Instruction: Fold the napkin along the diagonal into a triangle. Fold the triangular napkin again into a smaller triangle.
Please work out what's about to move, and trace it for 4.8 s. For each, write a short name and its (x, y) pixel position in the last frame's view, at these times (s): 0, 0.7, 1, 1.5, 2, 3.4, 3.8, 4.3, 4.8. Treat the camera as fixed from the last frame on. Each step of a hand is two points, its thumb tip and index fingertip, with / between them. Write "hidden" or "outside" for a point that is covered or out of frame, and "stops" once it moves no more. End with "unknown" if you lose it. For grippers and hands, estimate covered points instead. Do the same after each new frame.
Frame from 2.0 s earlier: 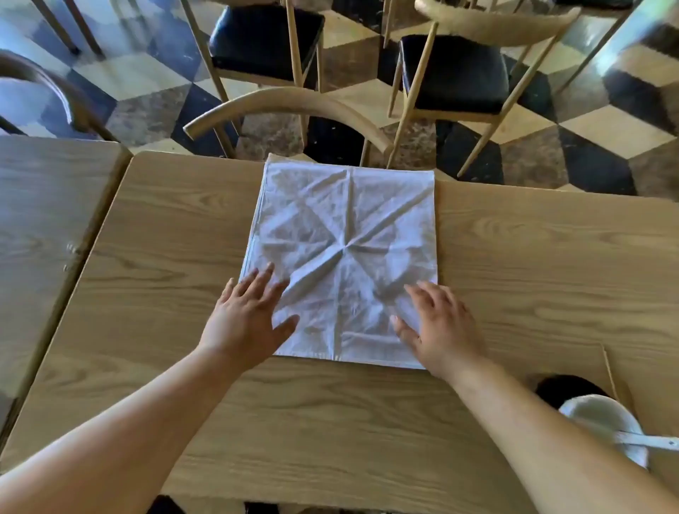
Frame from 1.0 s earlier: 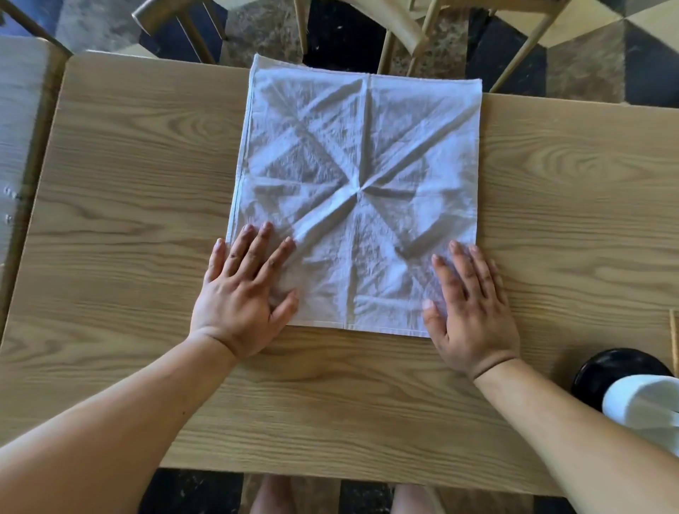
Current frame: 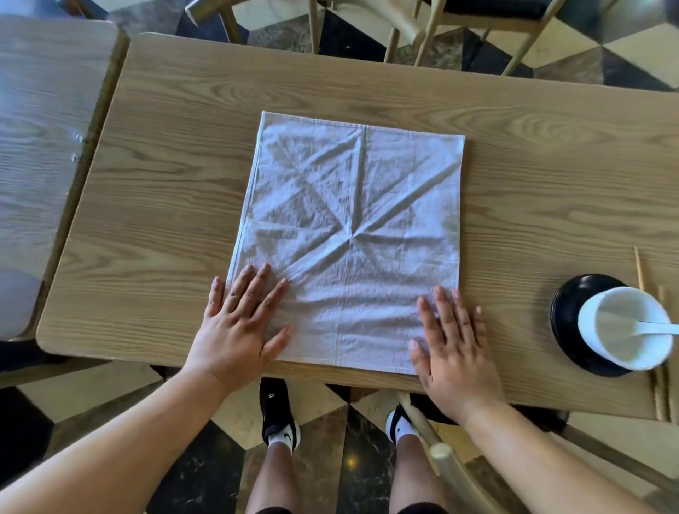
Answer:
white cloth napkin: (350, 238) (348, 260) (347, 259) (346, 257) (330, 240) (334, 176) (304, 204) (308, 206) (342, 177)
left hand: (288, 324)/(281, 277) (282, 317)/(270, 293) (272, 286)/(256, 260) (256, 244)/(219, 210) (246, 224)/(198, 185) (246, 225)/(209, 192) (239, 222)/(200, 190) (240, 222)/(201, 189) (347, 209)/(335, 177)
right hand: (418, 344)/(430, 300) (439, 400)/(430, 357) (451, 401)/(437, 367) (458, 388)/(448, 377) (364, 247)/(364, 246) (268, 188)/(265, 164) (334, 209)/(330, 172) (408, 162)/(416, 133) (410, 162)/(416, 131)

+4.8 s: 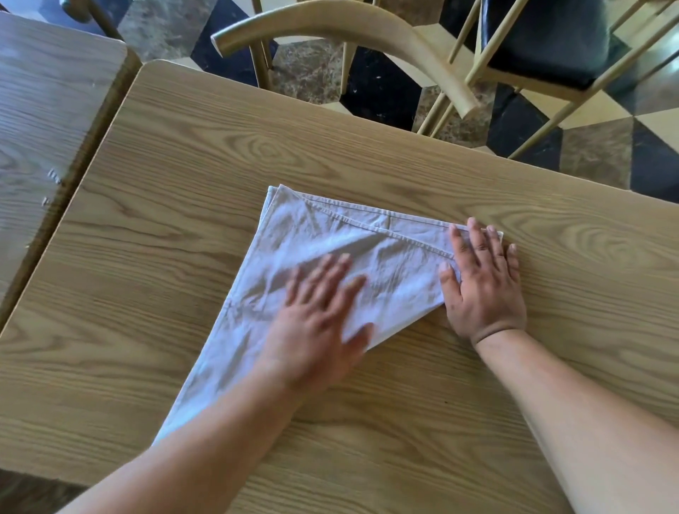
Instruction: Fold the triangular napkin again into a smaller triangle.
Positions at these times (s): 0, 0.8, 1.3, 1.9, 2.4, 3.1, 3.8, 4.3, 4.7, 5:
white cloth napkin: (366, 270) (325, 299) (330, 299) (327, 294) (253, 339) (250, 337) (261, 336) (255, 318) (264, 344) (265, 329)
left hand: (369, 322)/(359, 274) (243, 389)/(236, 326) (243, 388)/(237, 325) (244, 386)/(235, 325) (175, 406)/(163, 374) (145, 407)/(153, 368) (188, 420)/(173, 365) (329, 391)/(343, 352) (281, 301)/(292, 252) (263, 234)/(252, 184)
right hand: (449, 265)/(459, 226) (449, 264)/(458, 227) (461, 276)/(498, 267) (458, 254)/(467, 257) (282, 353)/(283, 356) (211, 467)/(204, 426) (331, 417)/(342, 347) (330, 413)/(343, 348) (334, 418)/(341, 348) (332, 420)/(341, 348)

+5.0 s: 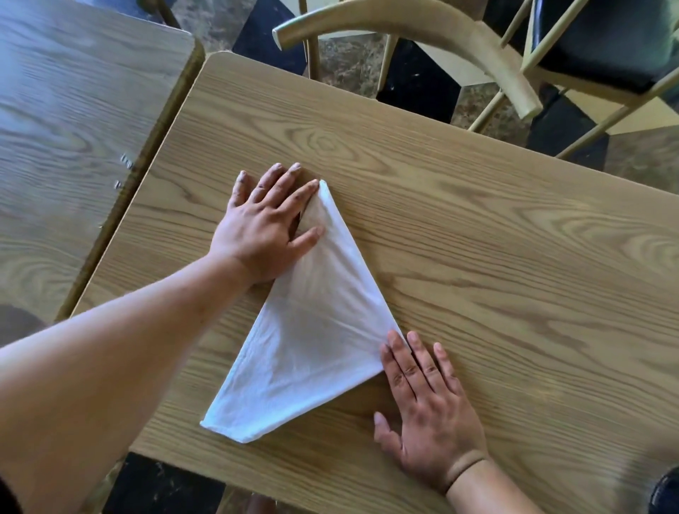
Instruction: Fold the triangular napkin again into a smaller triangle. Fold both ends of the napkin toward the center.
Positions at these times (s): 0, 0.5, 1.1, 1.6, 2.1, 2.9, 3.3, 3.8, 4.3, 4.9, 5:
white cloth napkin: (316, 320) (313, 319) (315, 324) (322, 351) (323, 381) (302, 325) (295, 315) (313, 304) (313, 317) (310, 308) (295, 291)
left hand: (319, 227)/(310, 177) (319, 231)/(306, 172) (268, 407)/(230, 384) (295, 463)/(290, 484) (286, 382)/(234, 315) (277, 351)/(245, 281) (252, 318)/(245, 279) (274, 338)/(259, 281) (268, 335)/(249, 278) (407, 363)/(410, 311) (375, 350)/(377, 296)
right hand: (377, 414)/(389, 345) (378, 412)/(388, 344) (380, 412)/(388, 346) (310, 483)/(313, 411) (364, 475)/(333, 453) (299, 288)/(293, 290) (306, 276)/(311, 249) (302, 360)/(304, 314) (404, 359)/(414, 312) stops

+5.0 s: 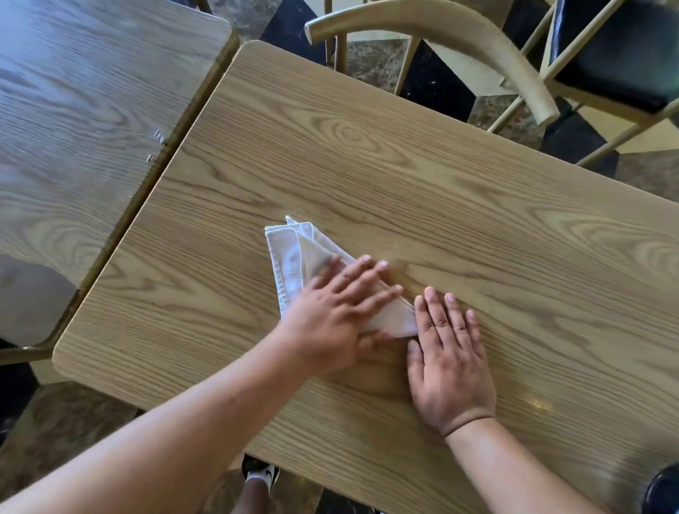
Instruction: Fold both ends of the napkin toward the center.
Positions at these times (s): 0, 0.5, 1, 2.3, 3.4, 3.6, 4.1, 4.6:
white cloth napkin: (313, 270) (308, 250) (305, 248) (321, 311) (331, 329) (331, 322) (328, 311) (347, 305)
left hand: (388, 330)/(392, 280) (315, 254)/(303, 198) (311, 255)/(301, 199) (269, 315)/(239, 316) (313, 347)/(285, 270) (313, 342)/(286, 269) (307, 315)/(285, 270) (312, 325)/(285, 269)
right hand: (416, 343)/(427, 299) (416, 343)/(427, 299) (338, 286)/(356, 241) (335, 374)/(357, 316) (346, 353)/(358, 361) (338, 312)/(344, 322) (332, 279)/(348, 289) (299, 347)/(317, 298)

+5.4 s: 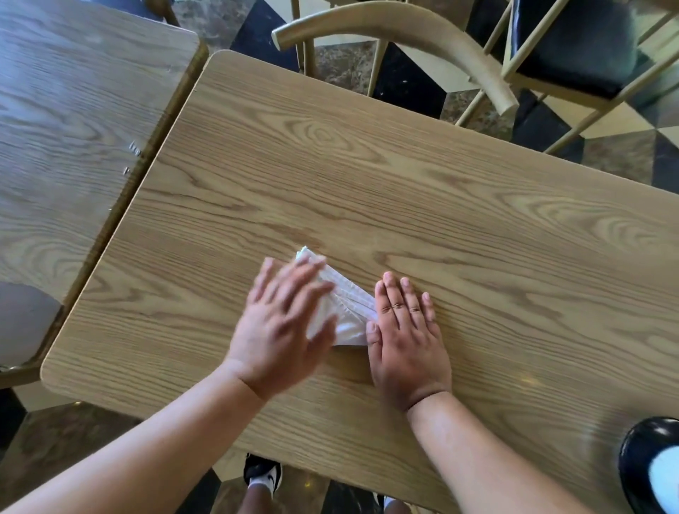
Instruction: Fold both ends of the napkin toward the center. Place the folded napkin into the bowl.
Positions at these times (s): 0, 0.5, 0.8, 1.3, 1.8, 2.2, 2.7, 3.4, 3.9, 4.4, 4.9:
white cloth napkin: (339, 307) (338, 313) (334, 314) (333, 326) (477, 372) (673, 421) outside outside outside outside outside
left hand: (333, 312)/(327, 282) (324, 295)/(326, 251) (315, 283)/(319, 246) (317, 292)/(304, 284) (456, 364)/(438, 341) (618, 410)/(612, 404) outside outside outside outside outside
right hand: (376, 323)/(387, 284) (375, 324)/(386, 284) (373, 324)/(385, 284) (372, 323)/(378, 292) (504, 374)/(501, 359) outside outside outside outside outside outside

